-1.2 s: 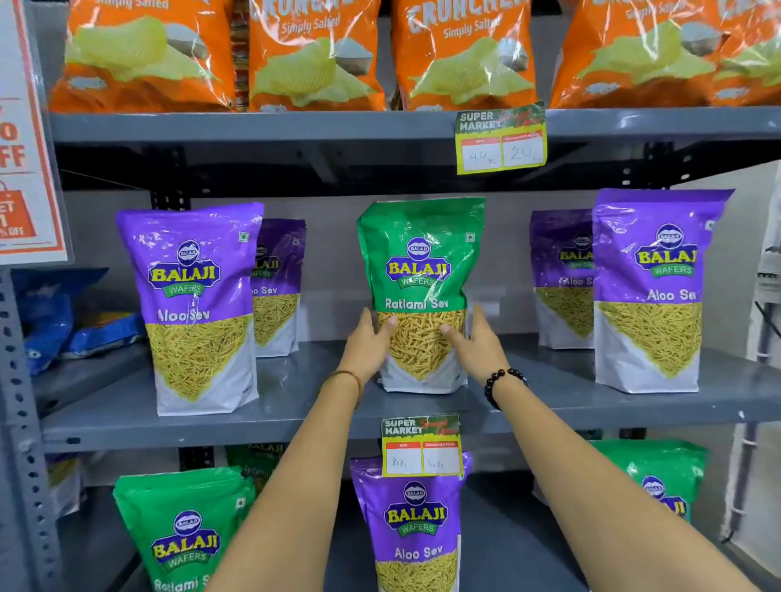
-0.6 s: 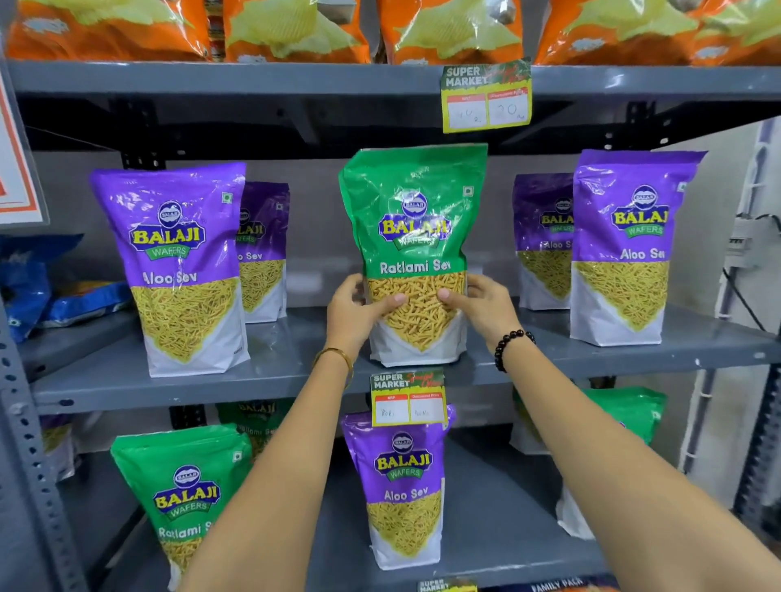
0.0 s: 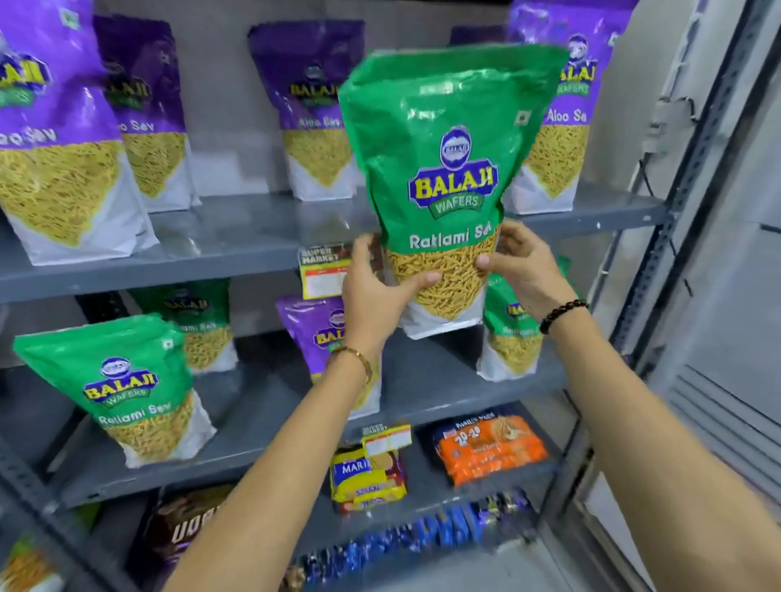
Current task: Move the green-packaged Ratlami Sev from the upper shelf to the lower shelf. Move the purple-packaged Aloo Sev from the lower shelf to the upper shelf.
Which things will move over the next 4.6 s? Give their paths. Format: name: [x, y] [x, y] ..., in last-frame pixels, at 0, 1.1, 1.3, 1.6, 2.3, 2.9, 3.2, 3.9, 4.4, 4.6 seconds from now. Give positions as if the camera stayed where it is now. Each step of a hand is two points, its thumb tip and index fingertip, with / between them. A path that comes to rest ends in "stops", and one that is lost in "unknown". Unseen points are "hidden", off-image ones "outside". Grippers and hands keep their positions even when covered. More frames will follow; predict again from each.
green Ratlami Sev packet: [449, 195] [439, 323] [434, 334] stops
purple Aloo Sev packet: [332, 348] [332, 348] [332, 348] [332, 348] [333, 362] [254, 387] [182, 316] [311, 127] [329, 128] [330, 128]
left hand: [443, 270]/[393, 235] [436, 371]/[402, 347] [412, 398]/[386, 381] [361, 412]/[345, 404] [333, 402]/[316, 391] [261, 440]/[237, 414] [198, 378]/[171, 361] [298, 171]/[288, 167] [324, 210]/[307, 189] [328, 222]/[307, 197]
right hand: [470, 262]/[478, 230] [457, 363]/[474, 348] [442, 383]/[462, 370] [384, 403]/[402, 389] [347, 401]/[361, 374] [280, 432]/[297, 392] [234, 362]/[245, 320] [336, 167]/[348, 144] [352, 178]/[358, 183] [355, 220]/[360, 189]

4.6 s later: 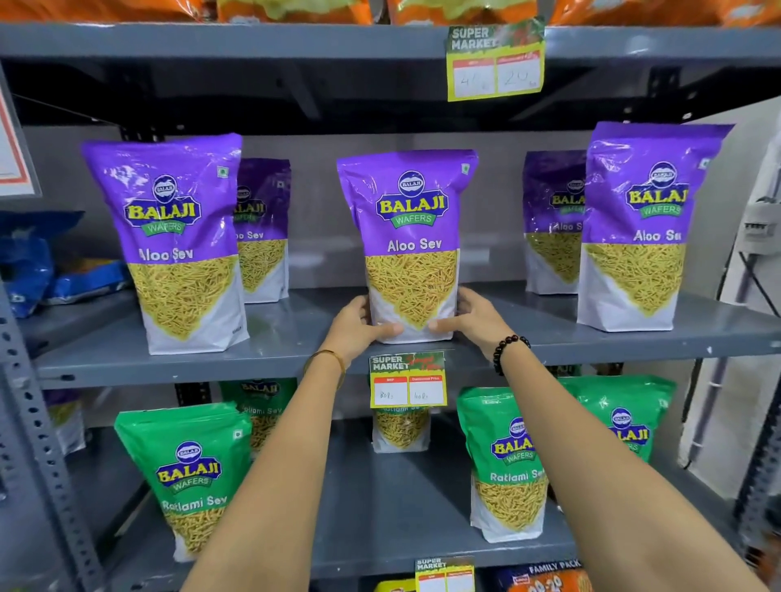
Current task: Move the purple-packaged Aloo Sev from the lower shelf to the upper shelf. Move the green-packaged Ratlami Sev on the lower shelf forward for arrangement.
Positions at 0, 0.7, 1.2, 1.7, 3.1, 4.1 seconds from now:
green Ratlami Sev packet: [506, 464] [506, 464] [506, 464] [506, 464] [438, 451] [408, 457]
purple Aloo Sev packet: [411, 247] [406, 247] [405, 247] [409, 324] stops
left hand: [402, 330]/[384, 303] [393, 330]/[379, 305] [394, 331]/[380, 305] [388, 329]/[352, 301] [433, 522]/[411, 495] [392, 531]/[376, 507]
right hand: [428, 330]/[434, 299] [426, 335]/[436, 305] [427, 334]/[434, 305] [448, 330]/[476, 303] [455, 516]/[468, 483] [427, 532]/[437, 510]

